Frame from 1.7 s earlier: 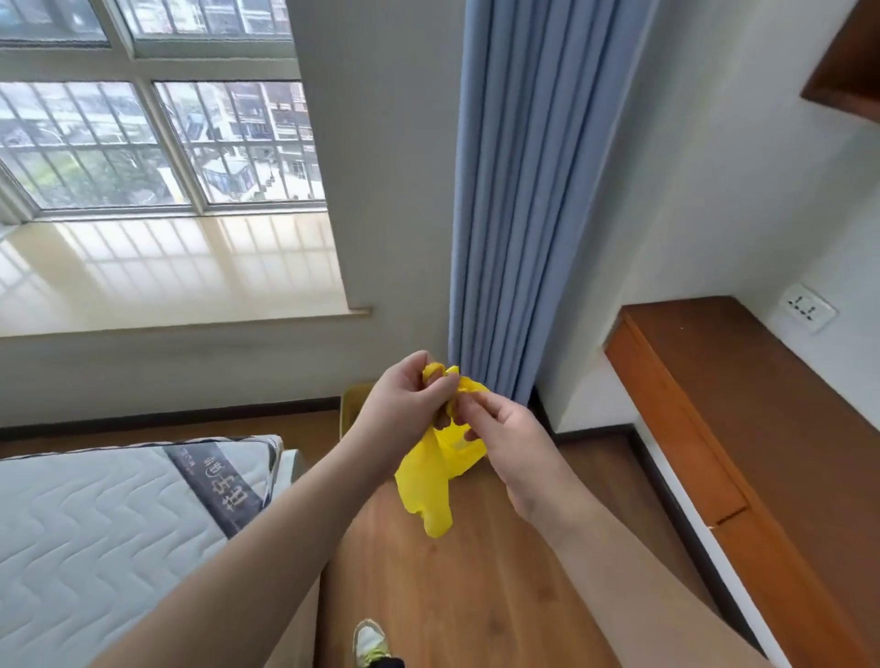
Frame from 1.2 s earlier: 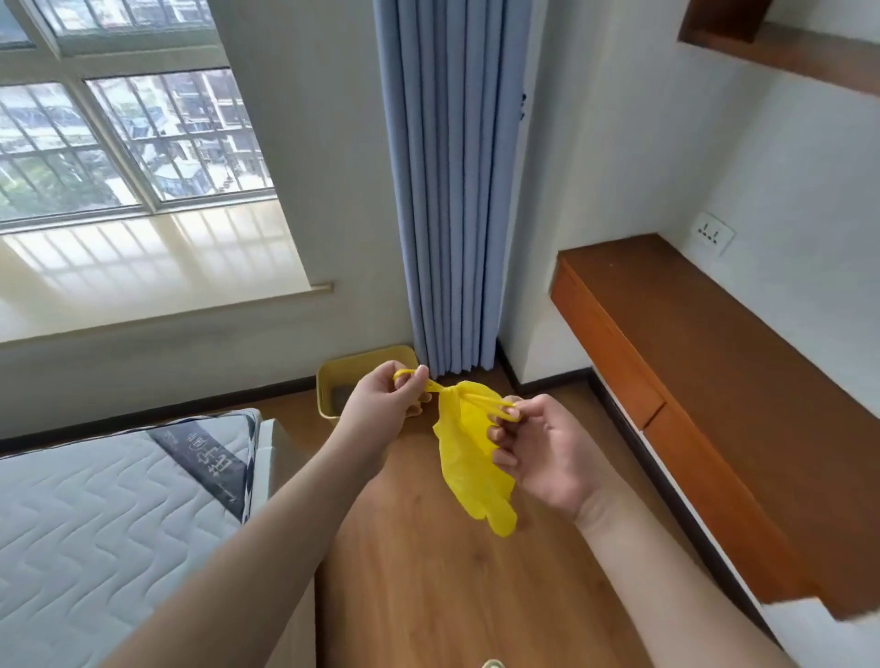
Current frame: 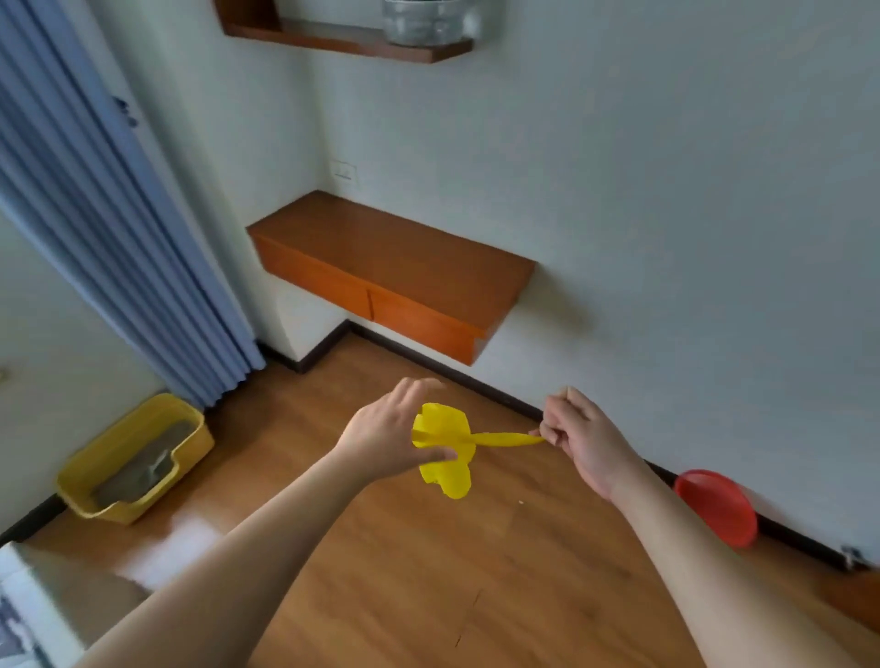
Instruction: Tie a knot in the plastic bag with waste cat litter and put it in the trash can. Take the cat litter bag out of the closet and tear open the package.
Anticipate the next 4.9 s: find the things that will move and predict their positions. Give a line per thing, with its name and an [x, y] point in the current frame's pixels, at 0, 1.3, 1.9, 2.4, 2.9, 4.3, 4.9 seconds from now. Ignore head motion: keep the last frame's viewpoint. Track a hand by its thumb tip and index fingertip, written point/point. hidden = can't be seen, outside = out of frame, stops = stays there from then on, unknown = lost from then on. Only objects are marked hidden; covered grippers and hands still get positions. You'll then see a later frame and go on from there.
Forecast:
yellow plastic waste bag: [447, 443] [843, 470] [804, 474] [743, 504] [714, 508] [727, 507] [727, 507]
left hand: [456, 450]/[441, 394] [824, 461]/[832, 448] [795, 472]/[802, 463] [730, 504]/[734, 493] [700, 503]/[702, 501] [821, 445]/[787, 434] outside
right hand: [547, 397]/[553, 421] [856, 487]/[857, 470] [811, 501]/[820, 489] [750, 522]/[755, 511] [721, 518]/[721, 509] [847, 492]/[851, 484] outside

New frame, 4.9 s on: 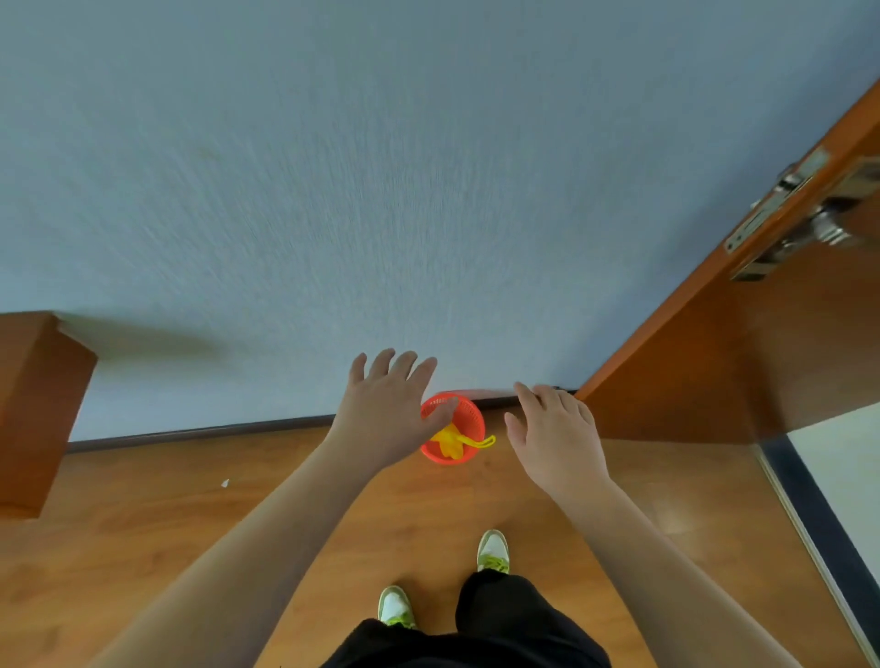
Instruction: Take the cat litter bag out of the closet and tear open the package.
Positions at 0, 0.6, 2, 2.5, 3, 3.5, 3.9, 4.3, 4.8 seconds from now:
right hand: [509, 413]/[521, 382] [500, 399]/[518, 361] unknown

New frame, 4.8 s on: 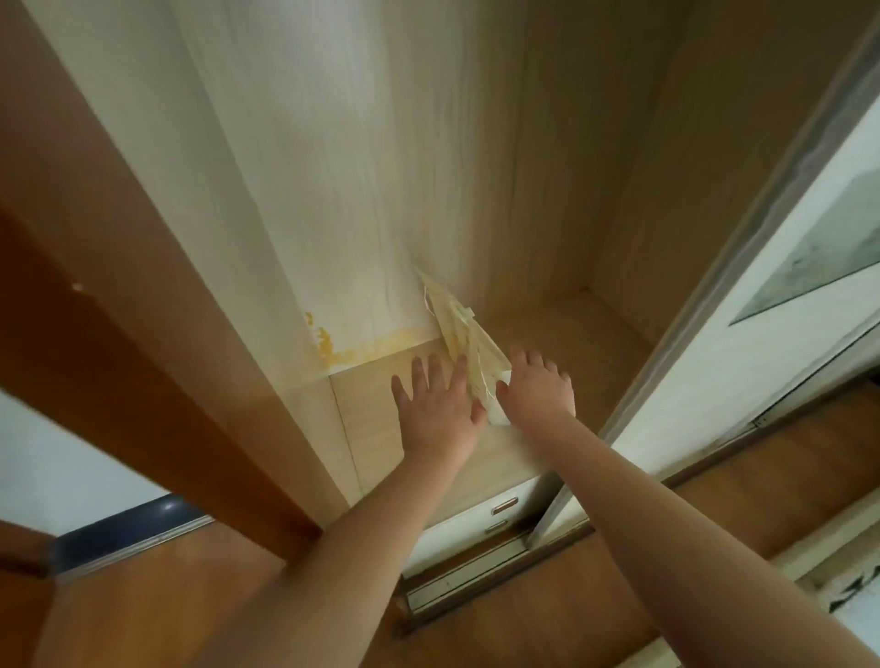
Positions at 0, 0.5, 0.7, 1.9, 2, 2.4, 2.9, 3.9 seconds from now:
cream and yellow cat litter bag: [470, 344] [465, 347] [466, 357] outside outside outside outside hidden
left hand: [479, 393]/[459, 350] [473, 404]/[460, 361] [471, 412]/[458, 367] outside outside outside outside unknown
right hand: [501, 381]/[518, 350] [502, 365]/[500, 363] [514, 381]/[502, 382] outside outside outside unknown

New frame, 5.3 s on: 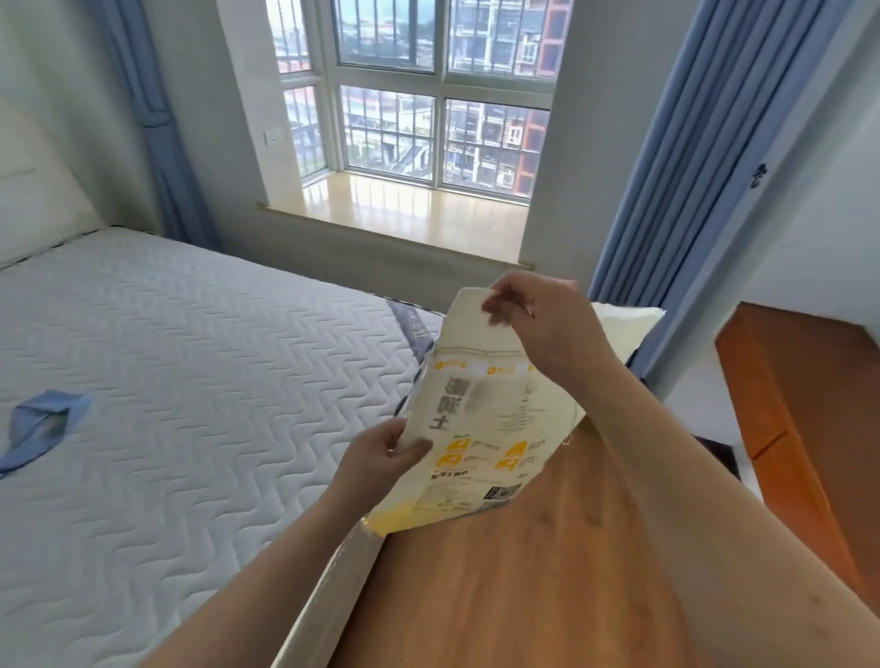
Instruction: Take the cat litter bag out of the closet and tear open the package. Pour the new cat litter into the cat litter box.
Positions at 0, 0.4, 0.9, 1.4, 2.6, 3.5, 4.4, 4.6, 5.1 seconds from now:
cream and yellow cat litter bag: [492, 413] [552, 331] [596, 302] [608, 273] [587, 230] [529, 294] [502, 341] stops
left hand: [434, 438]/[425, 442] [490, 353]/[491, 359] [562, 302]/[558, 312] [576, 270]/[573, 280] [553, 242]/[546, 252] [502, 319]/[501, 322] [485, 347]/[486, 348] [485, 339]/[481, 344] [485, 336]/[480, 336]
right hand: [494, 302]/[484, 306] [588, 229]/[579, 233] [619, 226]/[629, 189] [596, 245]/[574, 251] [568, 240]/[566, 239] [513, 310]/[511, 305] [496, 333]/[496, 333] stops

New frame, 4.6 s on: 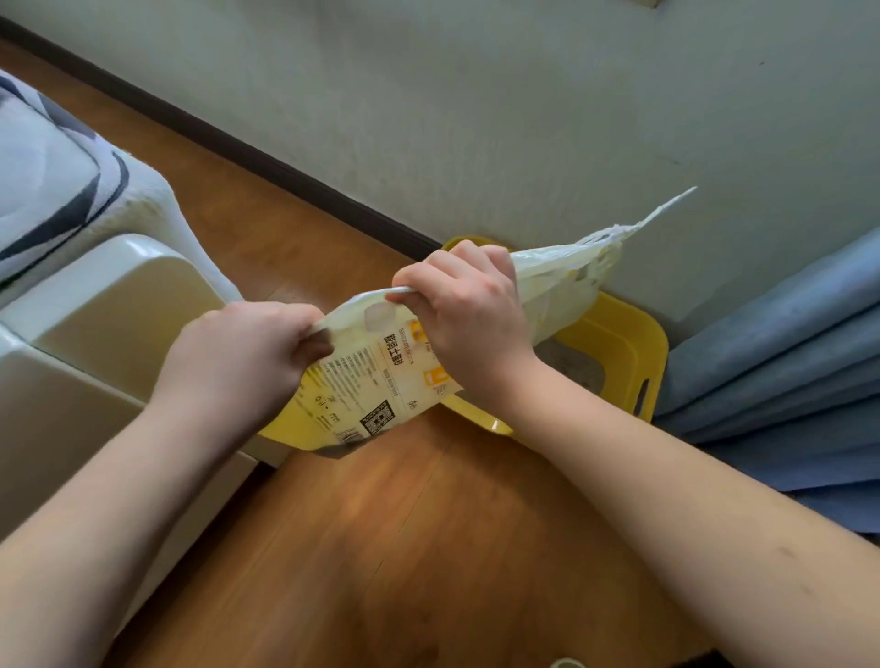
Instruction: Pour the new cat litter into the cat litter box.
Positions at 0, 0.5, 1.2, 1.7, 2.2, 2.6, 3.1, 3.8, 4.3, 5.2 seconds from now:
cream and yellow cat litter bag: [426, 355] [422, 353] [450, 311] [445, 327] [457, 331] [461, 333] [459, 321] [457, 307] [452, 310] [473, 300]
left hand: [332, 331]/[307, 349] [343, 308]/[321, 304] [347, 318]/[313, 255] [329, 309]/[330, 295] [346, 306]/[342, 291] [346, 302]/[341, 288] [354, 285]/[350, 280] [370, 262]/[357, 255] [370, 256]/[354, 252] [394, 230]/[369, 242]
right hand: [396, 278]/[402, 288] [415, 277]/[413, 286] [461, 236]/[447, 246] [464, 236]/[461, 260] [491, 234]/[496, 260] [492, 236]/[491, 250] [487, 233]/[498, 238] [520, 223]/[523, 242] [519, 228]/[526, 258] [545, 223]/[544, 248]

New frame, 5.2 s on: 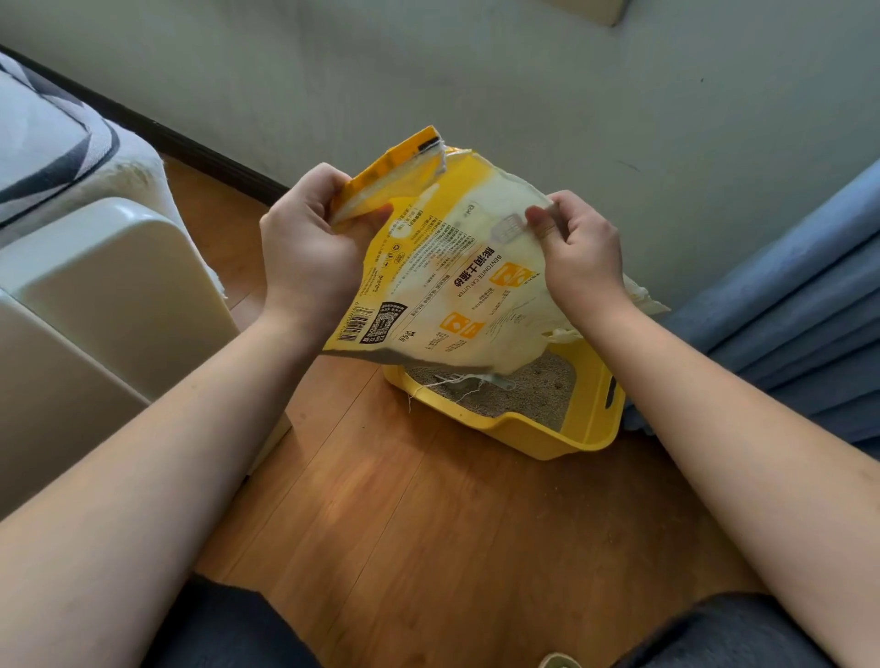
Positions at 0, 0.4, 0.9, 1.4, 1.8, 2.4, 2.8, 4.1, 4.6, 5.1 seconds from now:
cream and yellow cat litter bag: [465, 273] [470, 264] [478, 252] [430, 244] [472, 251] [501, 273] [490, 278] [455, 322] [468, 321] [443, 300]
left hand: [394, 197]/[367, 213] [402, 192]/[377, 210] [401, 190]/[378, 209] [350, 175]/[324, 195] [387, 187]/[360, 210] [427, 203]/[397, 224] [404, 220]/[373, 235] [392, 263]/[394, 268] [459, 283]/[454, 256] [420, 224]/[421, 243]
right hand: [529, 202]/[528, 229] [537, 195]/[532, 215] [544, 175]/[535, 195] [497, 167]/[490, 185] [536, 169]/[530, 189] [567, 194]/[558, 213] [540, 200]/[536, 214] [536, 260]/[542, 257] [467, 243]/[466, 252] [509, 171]/[520, 139]

